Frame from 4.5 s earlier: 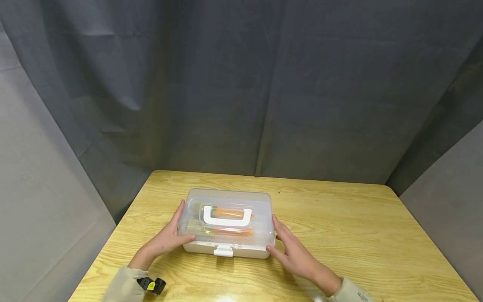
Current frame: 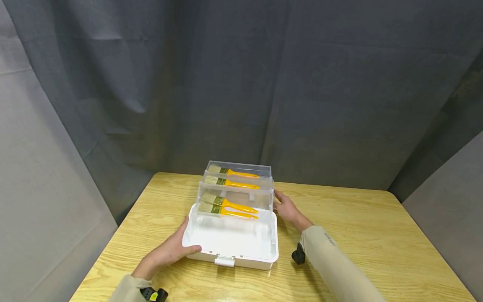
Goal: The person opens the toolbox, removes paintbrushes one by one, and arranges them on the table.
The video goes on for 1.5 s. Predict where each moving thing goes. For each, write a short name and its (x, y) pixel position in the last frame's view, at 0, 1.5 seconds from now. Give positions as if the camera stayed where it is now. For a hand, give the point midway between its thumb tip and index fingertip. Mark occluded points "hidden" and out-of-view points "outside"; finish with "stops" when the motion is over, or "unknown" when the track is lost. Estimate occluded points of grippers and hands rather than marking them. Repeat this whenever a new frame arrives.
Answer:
right hand: (278, 194) (261, 181)

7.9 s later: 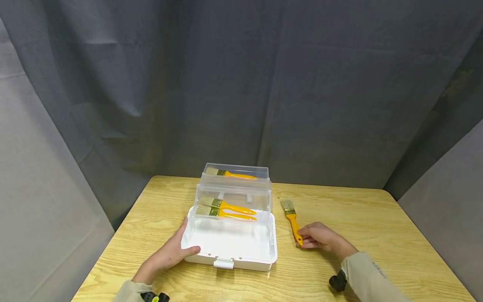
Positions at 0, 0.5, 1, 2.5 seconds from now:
right hand: (302, 231) (301, 231) (300, 234) (286, 193)

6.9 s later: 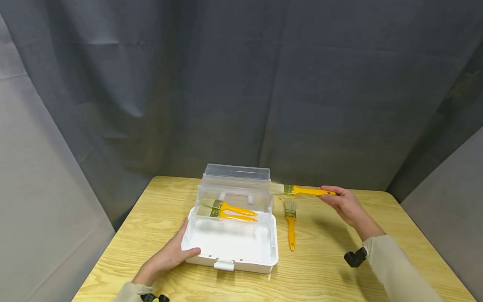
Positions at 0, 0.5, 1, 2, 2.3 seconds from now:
yellow-handled paintbrush: (301, 190) (327, 205) (335, 211) (320, 224) (316, 225)
right hand: (325, 190) (352, 206) (358, 211) (333, 232) (327, 235)

